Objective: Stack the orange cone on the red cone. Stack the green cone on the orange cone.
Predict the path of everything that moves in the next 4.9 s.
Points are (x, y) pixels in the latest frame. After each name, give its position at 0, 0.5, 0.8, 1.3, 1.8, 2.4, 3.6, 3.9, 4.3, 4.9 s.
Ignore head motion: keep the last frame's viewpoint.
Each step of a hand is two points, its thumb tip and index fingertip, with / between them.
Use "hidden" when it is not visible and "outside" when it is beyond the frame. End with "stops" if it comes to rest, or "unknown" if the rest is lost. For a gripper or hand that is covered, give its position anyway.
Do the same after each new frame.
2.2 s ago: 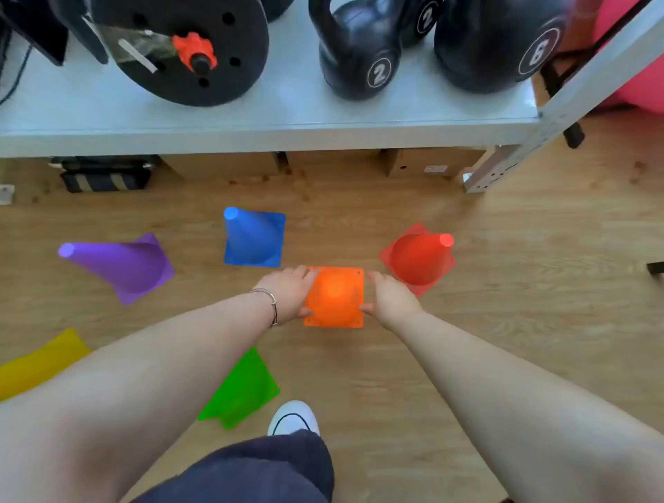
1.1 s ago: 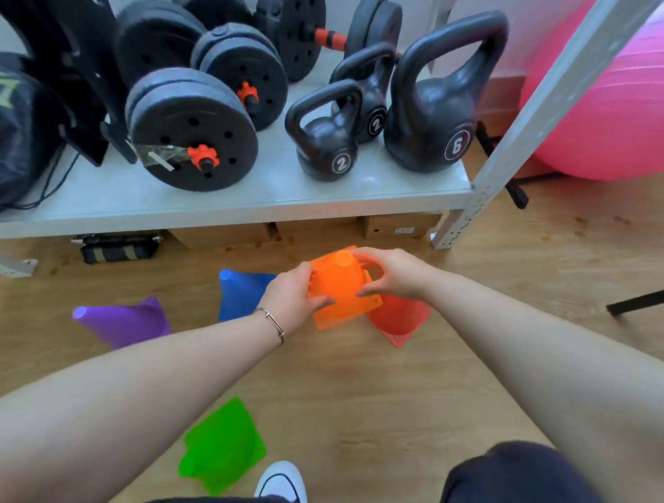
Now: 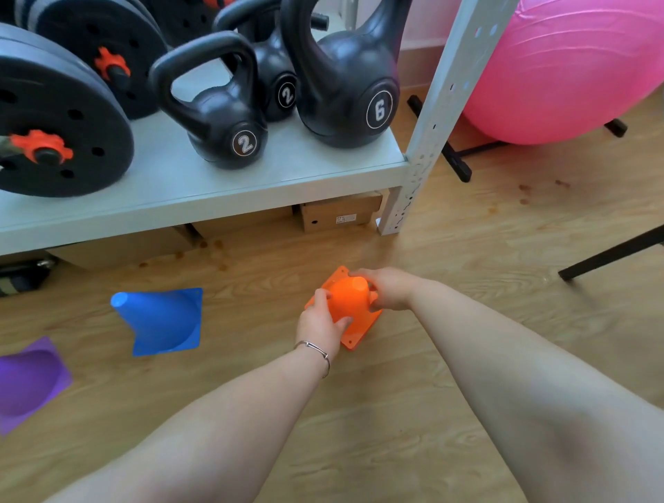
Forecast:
orange cone: (350, 302) (347, 306) (345, 313) (288, 339) (280, 338) (276, 346) (276, 346) (276, 346) (276, 346) hidden
green cone: outside outside outside outside outside outside (143, 494) (125, 447) (190, 330) (281, 343)
left hand: (350, 318)/(330, 298) (347, 322)/(329, 302) (337, 337)/(327, 306) (280, 364)/(272, 325) (273, 360)/(261, 324) (193, 344)/(184, 302) outside/(97, 498) (97, 498)/(72, 449) (159, 358)/(141, 306) (264, 358)/(251, 326)
right hand: (372, 308)/(352, 271) (371, 312)/(349, 274) (369, 324)/(352, 286) (307, 353)/(304, 310) (306, 338)/(293, 303) (279, 304)/(263, 270) outside/(125, 458) (138, 467)/(108, 408) (205, 347)/(178, 282) (293, 352)/(277, 307)

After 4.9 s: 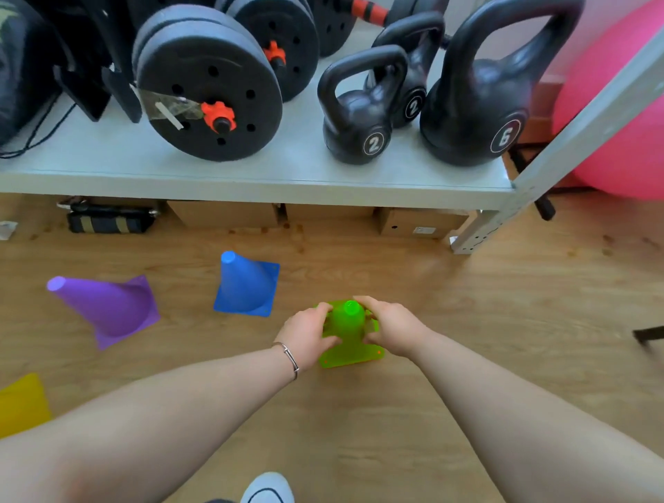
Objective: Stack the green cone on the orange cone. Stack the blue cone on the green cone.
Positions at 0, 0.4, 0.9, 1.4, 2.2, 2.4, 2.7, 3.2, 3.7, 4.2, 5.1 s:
green cone: (350, 331) (350, 329) (348, 332) (340, 347) (340, 347) (340, 347) (340, 347) (340, 347) (340, 347) hidden hidden
blue cone: (244, 283) (244, 283) (244, 283) (244, 283) (244, 283) (244, 284) (245, 292) (284, 260) (355, 312) (350, 336) (342, 349)
left hand: (341, 339)/(331, 308) (343, 339)/(335, 312) (338, 342)/(332, 312) (276, 321)/(288, 285) (218, 298)/(209, 265) (221, 295)/(219, 271) (219, 295)/(217, 281) (258, 266)/(256, 245) (335, 313)/(338, 277) (335, 339)/(339, 314) (304, 309)/(274, 270)
right hand: (366, 341)/(355, 296) (364, 343)/(359, 300) (360, 350)/(360, 308) (399, 336)/(394, 298) (256, 282)/(263, 259) (251, 285)/(258, 262) (253, 289)/(257, 269) (293, 258)/(290, 226) (374, 313)/(368, 279) (368, 344)/(366, 316) (362, 296)/(382, 269)

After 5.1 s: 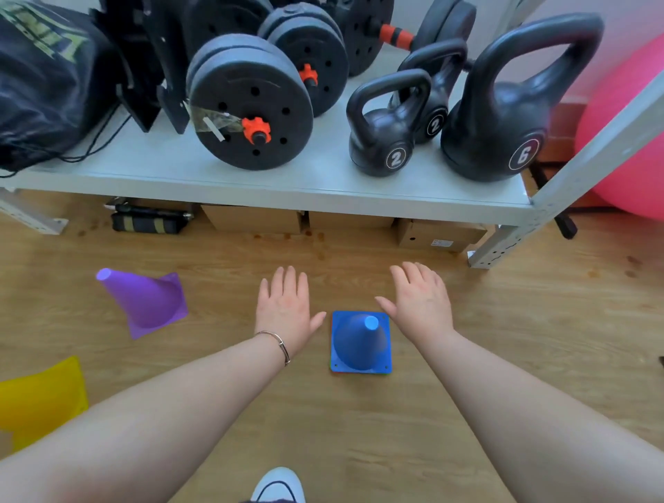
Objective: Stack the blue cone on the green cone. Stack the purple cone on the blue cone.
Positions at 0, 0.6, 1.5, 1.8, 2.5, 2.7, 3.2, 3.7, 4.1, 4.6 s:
purple cone: (147, 300) (147, 300) (147, 300) (143, 301) (160, 296) (188, 289) (330, 288) (366, 326) (364, 340) (366, 340)
left hand: (324, 311)/(298, 273) (184, 286)/(133, 245) (120, 317)/(94, 293) (120, 310)/(113, 292) (144, 310)/(138, 285) (171, 304)/(166, 275) (314, 299)/(310, 265) (353, 337)/(353, 309) (353, 350)/(350, 324) (353, 351)/(350, 323)
right hand: (379, 302)/(399, 278) (272, 268)/(284, 232) (152, 279)/(155, 259) (152, 298)/(156, 279) (172, 296)/(164, 269) (201, 293)/(192, 262) (346, 296)/(340, 258) (381, 333)/(377, 302) (378, 349)/(377, 319) (379, 350)/(380, 320)

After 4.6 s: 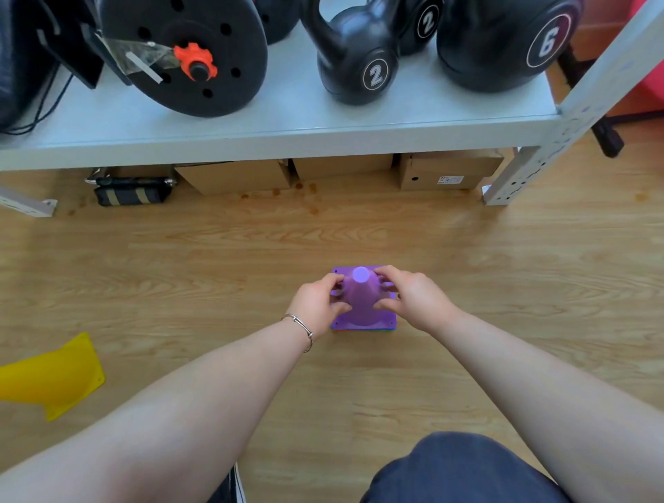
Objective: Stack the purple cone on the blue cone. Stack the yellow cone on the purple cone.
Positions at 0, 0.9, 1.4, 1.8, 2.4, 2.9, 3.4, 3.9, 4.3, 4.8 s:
yellow cone: (56, 376) (56, 376) (56, 376) (56, 376) (56, 376) (43, 376) (61, 336) (145, 245) (292, 242) (368, 272)
left hand: (348, 310)/(344, 281) (260, 227)/(228, 195) (4, 215)/outside outside outside (33, 400)/(20, 381) (53, 360)/(39, 336) (137, 269)/(122, 227) (273, 265)/(261, 211) (353, 293)/(342, 250)
right hand: (376, 307)/(377, 275) (335, 226)/(348, 179) (111, 201)/(127, 163) (56, 266)/(71, 236) (32, 354)/(44, 333) (66, 373)/(64, 347) (82, 338)/(74, 303) (161, 260)/(153, 207) (308, 264)/(308, 199) (383, 290)/(384, 238)

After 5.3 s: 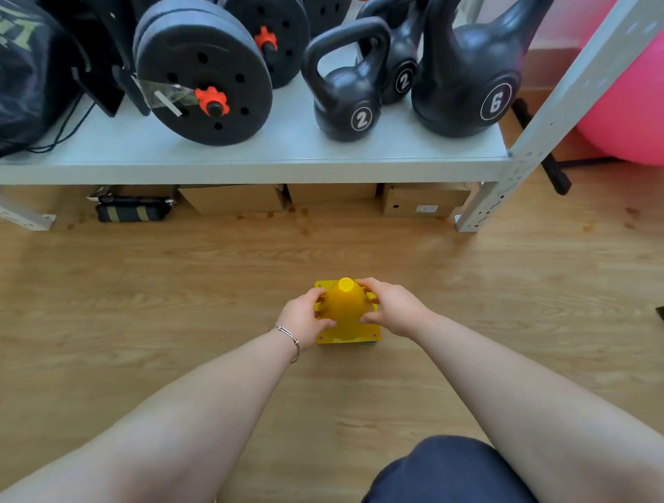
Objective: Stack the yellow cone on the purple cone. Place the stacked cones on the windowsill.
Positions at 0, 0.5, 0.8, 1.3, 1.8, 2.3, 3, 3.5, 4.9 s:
yellow cone: (347, 308) (348, 309) (348, 309) (348, 310) (345, 311) (345, 314) (360, 275) (404, 261) hidden
left hand: (335, 325)/(326, 291) (333, 324)/(328, 290) (334, 326)/(329, 291) (317, 306)/(311, 290) (313, 308)/(314, 309) (315, 308)/(316, 314) (320, 273)/(331, 281) (288, 251)/(311, 260) unknown
right hand: (360, 323)/(361, 284) (360, 324)/(363, 287) (359, 325)/(362, 290) (380, 315)/(382, 291) (372, 303)/(373, 314) (370, 307)/(370, 315) (394, 274)/(385, 279) (539, 238)/(488, 268) unknown

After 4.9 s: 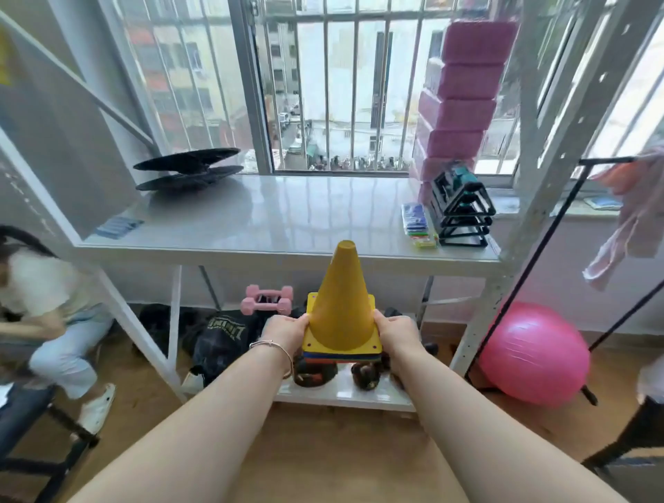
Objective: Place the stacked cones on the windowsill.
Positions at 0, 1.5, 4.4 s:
red cone: hidden (340, 217) (335, 196)
blue cone: (340, 356) (340, 214) (335, 194)
yellow cone: (342, 306) (339, 174) (336, 164)
left hand: (312, 317)/(309, 338) (320, 190)/(317, 197) (313, 181)/(316, 182)
right hand: (374, 311)/(372, 336) (361, 191)/(363, 198) (358, 181)/(349, 181)

